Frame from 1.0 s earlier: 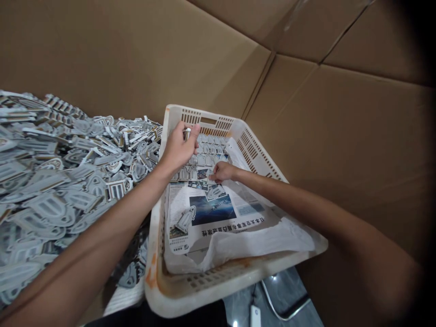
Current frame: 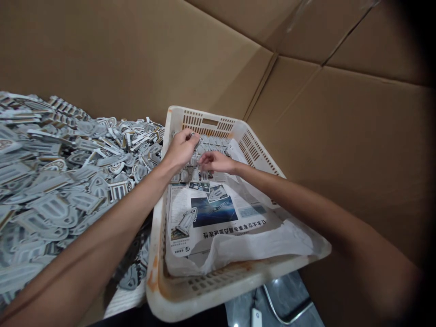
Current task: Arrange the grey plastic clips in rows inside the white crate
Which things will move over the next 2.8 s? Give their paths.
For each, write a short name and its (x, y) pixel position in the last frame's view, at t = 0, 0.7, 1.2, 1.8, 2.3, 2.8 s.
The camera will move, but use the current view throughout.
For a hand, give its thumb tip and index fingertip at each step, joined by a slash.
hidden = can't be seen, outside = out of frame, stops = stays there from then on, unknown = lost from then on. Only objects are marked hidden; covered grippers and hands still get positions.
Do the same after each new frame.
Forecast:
grey plastic clip: (201, 162) (221, 172) (216, 176) (214, 174) stops
right hand: (203, 170)/(202, 166) (221, 174)/(221, 171) (218, 181)/(221, 181) (219, 177)/(218, 177) (214, 184)/(215, 172) (213, 183)/(215, 172)

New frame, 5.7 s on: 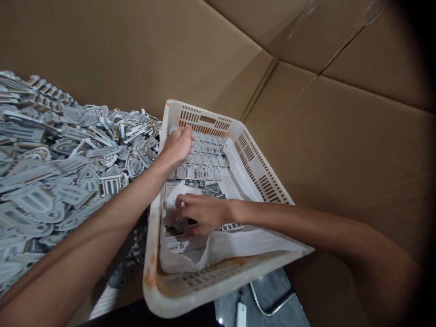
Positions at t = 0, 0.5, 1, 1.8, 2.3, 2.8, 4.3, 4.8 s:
grey plastic clip: (180, 221) (214, 197) (232, 179) (225, 172) (225, 173) (214, 175) (214, 175) hidden
left hand: (189, 126)/(193, 139) (189, 125)/(193, 140) (189, 125)/(194, 140) (188, 128)/(193, 141) (188, 127)/(193, 141) (193, 129)/(195, 140) (84, 250)/(20, 241) (101, 230)/(65, 212)
right hand: (185, 236)/(171, 222) (220, 213)/(216, 208) (236, 191)/(234, 183) (228, 182)/(226, 175) (227, 182)/(225, 175) (217, 164)/(218, 160) (120, 228)/(65, 178) (118, 223)/(82, 181)

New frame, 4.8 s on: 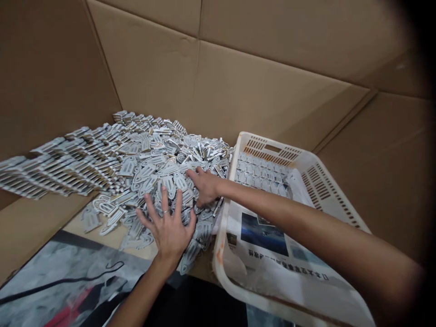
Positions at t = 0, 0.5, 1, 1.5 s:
left hand: (191, 210)/(181, 191) (194, 227)/(186, 202) (197, 236)/(194, 212) (190, 242)/(195, 242)

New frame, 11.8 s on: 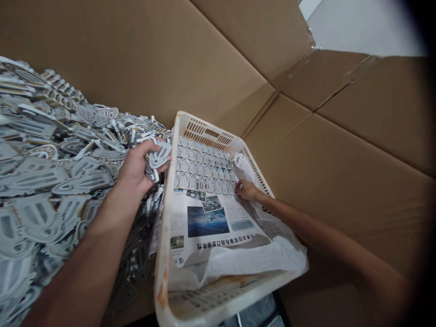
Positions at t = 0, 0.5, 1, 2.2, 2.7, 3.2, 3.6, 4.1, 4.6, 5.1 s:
bunch of grey plastic clips: hidden hidden hidden (151, 162) (154, 162) (157, 162) (159, 162) (161, 163) (158, 160) (158, 160)
grey plastic clip: hidden hidden hidden (184, 206) (174, 204) (177, 197) (176, 199) stops
grey plastic clip: hidden hidden hidden hidden hidden hidden (163, 144) (213, 136) (192, 209) (186, 205)
right hand: (238, 192)/(237, 188) (238, 191)/(236, 188) (238, 189)/(237, 186) (184, 211)/(189, 203) (174, 203)/(177, 199) (177, 188)/(183, 195) (158, 140)/(168, 145) (198, 139)/(201, 140) (185, 212)/(197, 205) (185, 220)/(190, 204)

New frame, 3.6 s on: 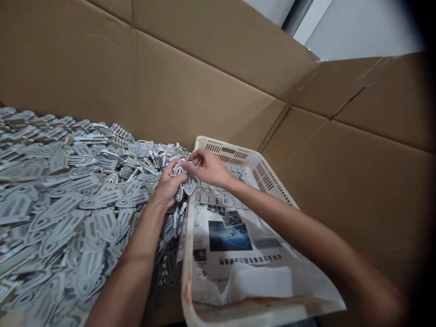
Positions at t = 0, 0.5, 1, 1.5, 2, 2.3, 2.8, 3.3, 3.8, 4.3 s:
grey plastic clip: (187, 166) (226, 156) (214, 223) (208, 219) (205, 217) stops
grey plastic clip: hidden hidden hidden hidden hidden (188, 180) (192, 180) (222, 212) (220, 220) (215, 216)
left hand: (191, 178)/(186, 163) (194, 178)/(190, 164) (190, 174)/(185, 164) (190, 174)/(185, 164) (190, 174)/(185, 165) (190, 175)/(186, 165) (193, 173)/(187, 164) (183, 168)/(180, 163) (179, 166)/(179, 163) (178, 165)/(179, 163)
right hand: (183, 164)/(191, 167) (213, 160)/(216, 160) (207, 225)/(218, 219) (207, 233)/(211, 218) (203, 229)/(208, 214) (201, 229)/(207, 216) (189, 184)/(197, 187) (222, 209)/(228, 207) (221, 236)/(224, 221) (215, 230)/(218, 217)

